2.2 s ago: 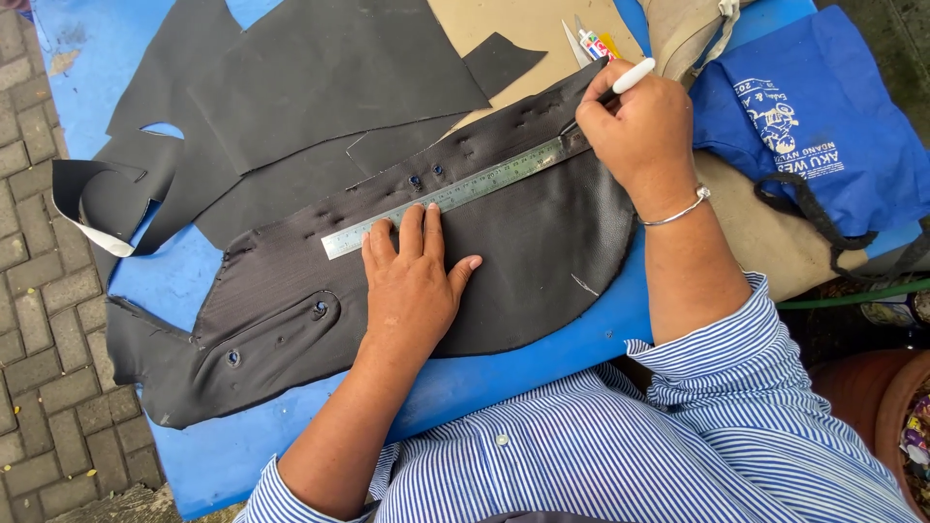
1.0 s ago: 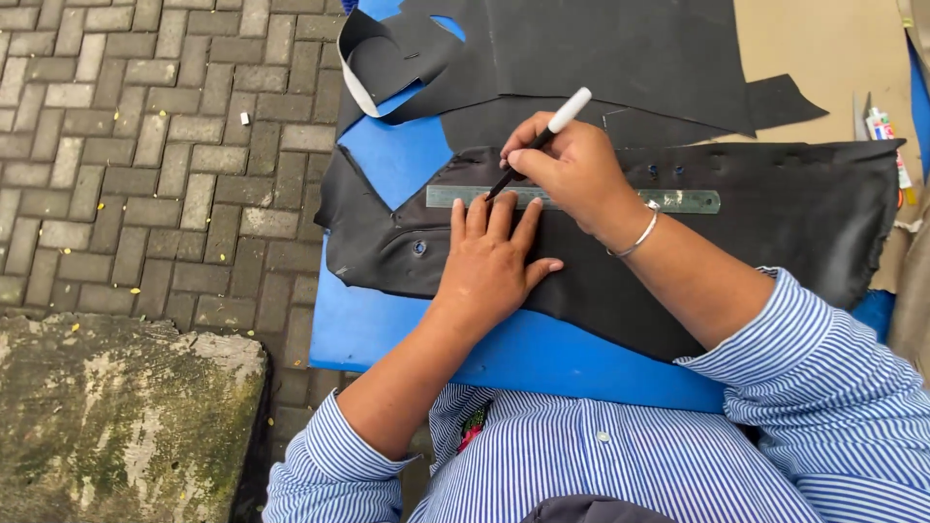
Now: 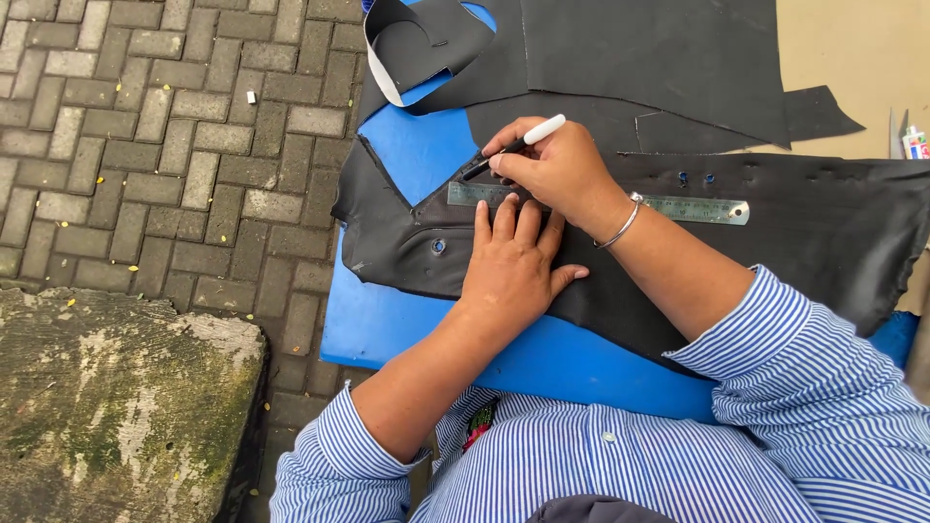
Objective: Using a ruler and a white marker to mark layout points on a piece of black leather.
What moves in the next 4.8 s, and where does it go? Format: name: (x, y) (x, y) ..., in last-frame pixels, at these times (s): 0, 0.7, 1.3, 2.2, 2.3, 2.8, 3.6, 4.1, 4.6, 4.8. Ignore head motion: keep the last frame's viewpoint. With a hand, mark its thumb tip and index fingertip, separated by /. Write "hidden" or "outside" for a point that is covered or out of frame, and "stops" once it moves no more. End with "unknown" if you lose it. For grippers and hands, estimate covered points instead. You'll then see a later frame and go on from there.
steel ruler: (597, 203) (600, 204) (595, 203) (626, 205) (630, 206) (670, 210) (671, 210) (689, 210) (731, 209) (715, 210)
black marker pen with white cap: (511, 148) (605, 161) (756, 180) (752, 176) (753, 176) (746, 179) (863, 182) (917, 192) outside (854, 203)
left hand: (587, 272)/(560, 210) (586, 272)/(563, 205) (585, 272)/(564, 207) (660, 284)/(621, 206) (661, 282)/(624, 207) (692, 288)/(665, 213) (694, 285)/(672, 211) (706, 287)/(685, 212) (732, 270)/(719, 202) (642, 223)/(660, 184)
right hand: (498, 158)/(489, 147) (585, 170)/(579, 163) (729, 183)/(727, 176) (735, 183)/(724, 184) (736, 183)/(724, 184) (729, 185)/(722, 185) (836, 187)/(824, 186) (890, 191)/(879, 190) outside (831, 217)/(830, 196)

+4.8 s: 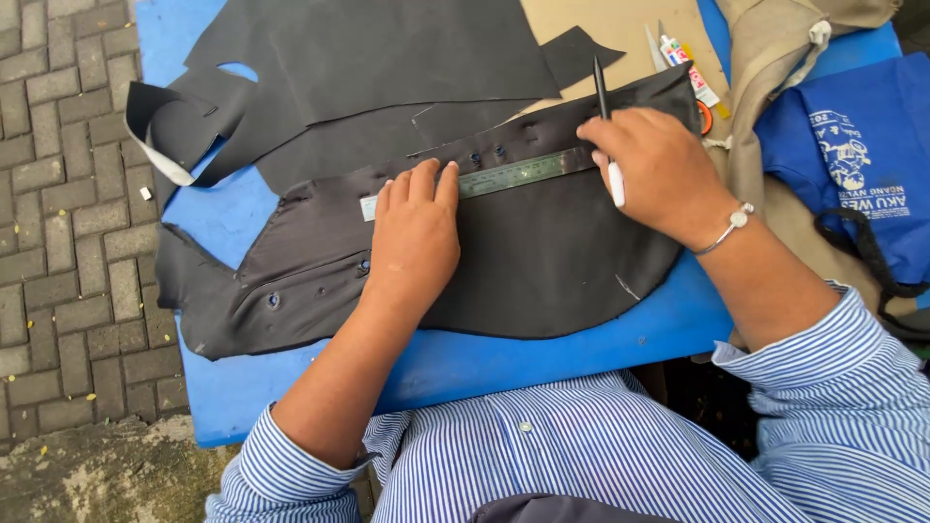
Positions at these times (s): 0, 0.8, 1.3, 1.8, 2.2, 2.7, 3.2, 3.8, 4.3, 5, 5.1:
steel ruler: (501, 177) (381, 222) (378, 225) (376, 225) (379, 224) (379, 222) (381, 222) (419, 211) (428, 210) (451, 217) (466, 213)
black marker pen with white cap: (607, 131) (462, 196) (370, 206) (271, 209) (293, 205) (448, 169) (444, 175) (454, 173) (574, 142) (572, 166) (585, 158)
left hand: (448, 211)/(449, 170) (323, 247)/(332, 241) (366, 268)/(336, 231) (363, 274)/(328, 233) (365, 273)/(330, 232) (366, 271)/(334, 231) (384, 276)/(339, 230) (431, 269)/(389, 217) (430, 271)/(388, 219) (462, 282)/(421, 227) (476, 280)/(435, 223)
right hand: (596, 150)/(587, 131) (463, 204)/(454, 208) (341, 210)/(326, 194) (264, 218)/(257, 215) (288, 213)/(281, 215) (436, 178)/(434, 178) (440, 183)/(437, 186) (448, 177)/(446, 184) (562, 147)/(556, 150) (565, 188)/(557, 169) (574, 175)/(572, 158)

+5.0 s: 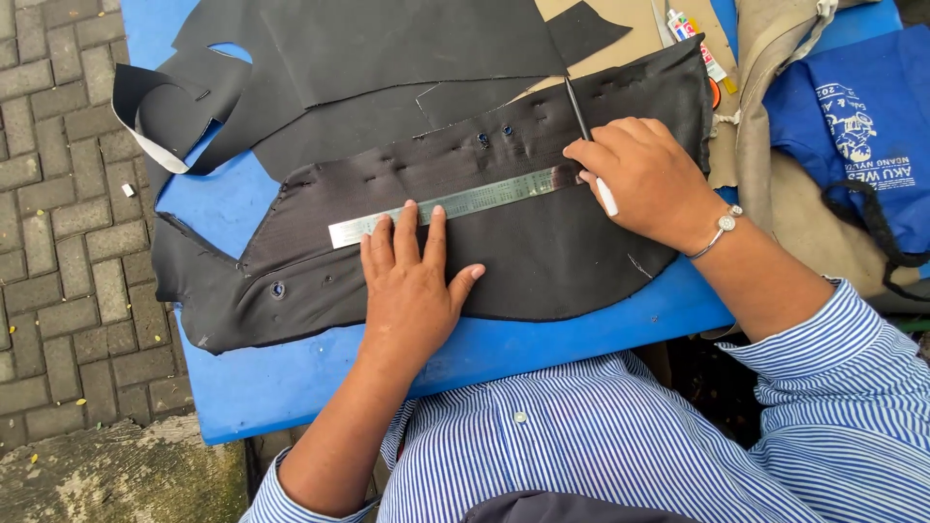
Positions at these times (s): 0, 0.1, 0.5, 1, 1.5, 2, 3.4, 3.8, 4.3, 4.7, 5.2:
steel ruler: (468, 200) (483, 196) (507, 179) (510, 180) (511, 181) (511, 184) (419, 194) stops
black marker pen with white cap: (590, 145) (604, 136) (642, 118) (654, 121) (688, 123) (702, 126) (313, 193) (416, 159) (505, 148) (555, 138) (614, 126)
left hand: (481, 266)/(436, 212) (495, 264)/(450, 207) (512, 248)/(469, 191) (513, 249)/(469, 190) (512, 250)/(469, 194) (513, 251)/(470, 195) (421, 264)/(381, 212) (419, 261)/(370, 208) (420, 261)/(375, 212) (419, 260)/(376, 213) (428, 267)/(379, 213)
right hand: (583, 168)/(575, 148) (593, 154)/(591, 137) (620, 111)/(610, 114) (636, 113)/(630, 126) (675, 114)/(672, 122) (691, 117)/(686, 128) (306, 201)/(299, 189) (406, 166)/(402, 166) (497, 154)/(490, 154) (548, 140)/(540, 145) (596, 126)/(591, 124)

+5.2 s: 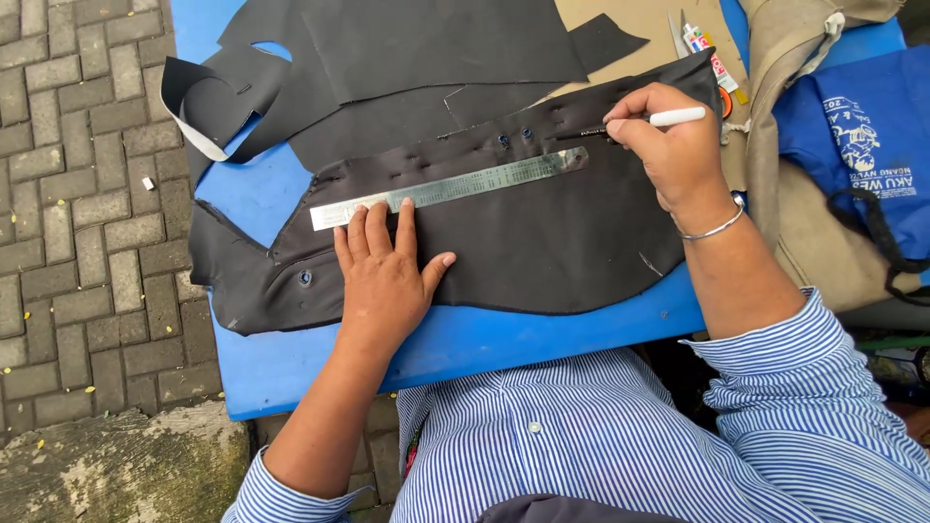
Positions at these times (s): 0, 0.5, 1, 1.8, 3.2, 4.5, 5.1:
steel ruler: (450, 187) (511, 172) (507, 168) (519, 168) (425, 199) stops
black marker pen with white cap: (632, 125) (612, 121) (566, 130) (709, 104) (337, 189) (457, 158) (469, 160)
left hand: (450, 254)/(405, 202) (517, 241)/(468, 187) (517, 242)/(470, 184) (518, 240)/(485, 184) (426, 271)/(393, 220) stops
right hand: (616, 125)/(610, 123) (596, 124)/(591, 120) (554, 132)/(549, 126) (696, 102)/(690, 102) (324, 194)/(322, 189) (443, 163)/(446, 164) (457, 161)/(454, 160)

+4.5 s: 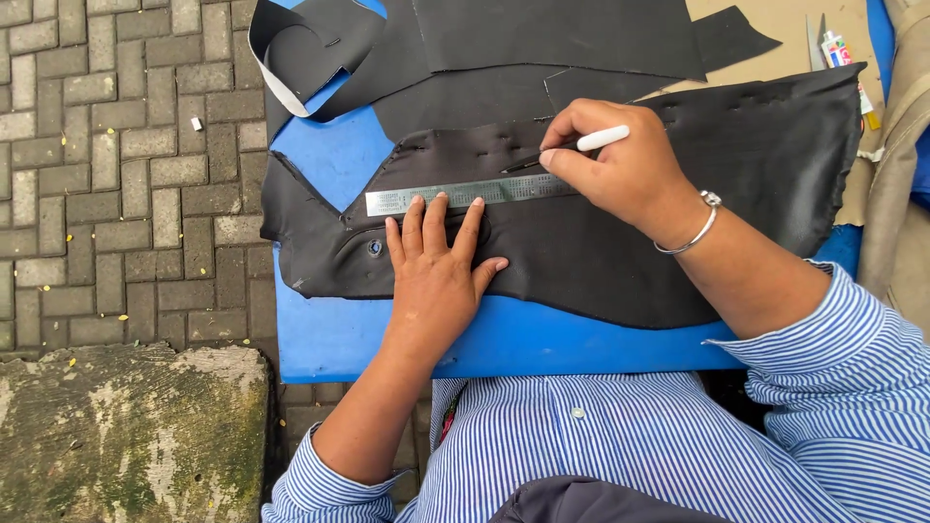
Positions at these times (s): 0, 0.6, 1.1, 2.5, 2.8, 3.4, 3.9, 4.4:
steel ruler: (513, 189) (514, 189) (534, 189) (558, 187) (562, 187) (624, 183) (623, 181) (638, 179)
black marker pen with white cap: (565, 151) (575, 154) (705, 139) (710, 144) (747, 139) (729, 150) (723, 150) (818, 127)
left hand: (503, 257)/(477, 199) (503, 261)/(477, 202) (502, 253)/(488, 205) (555, 252)/(529, 194) (555, 254)/(529, 196) (629, 253)/(600, 188) stops
right hand: (549, 154)/(552, 156) (561, 153)/(559, 151) (688, 140)/(682, 138) (694, 146)/(691, 147) (728, 140)/(723, 139) (711, 147)/(709, 150) (706, 145)/(705, 143) (820, 114)/(814, 125)

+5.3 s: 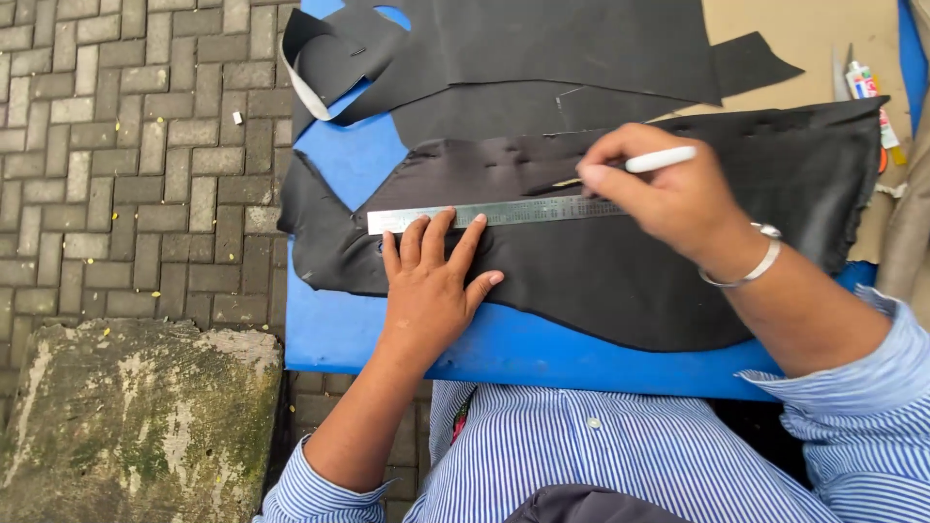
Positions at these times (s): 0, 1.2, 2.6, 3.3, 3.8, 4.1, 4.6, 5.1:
steel ruler: (516, 212) (500, 214) (588, 213) (589, 211) (603, 210) (597, 211) (567, 198) (529, 169)
black marker pen with white cap: (618, 170) (479, 180) (659, 183) (738, 175) (847, 180) (766, 175) (722, 171) (652, 148)
left hand: (501, 276)/(478, 218) (492, 282)/(469, 222) (590, 287)/(558, 220) (591, 278)/(564, 216) (593, 278)/(567, 217) (523, 231)/(532, 194) (495, 203)/(501, 200) (452, 184)/(459, 176)
right hand: (586, 173)/(584, 167) (468, 182)/(464, 178) (648, 178)/(649, 180) (733, 173)/(721, 179) (834, 175)/(818, 173) (741, 199)/(731, 172) (715, 192)/(700, 190) (646, 165)/(639, 166)

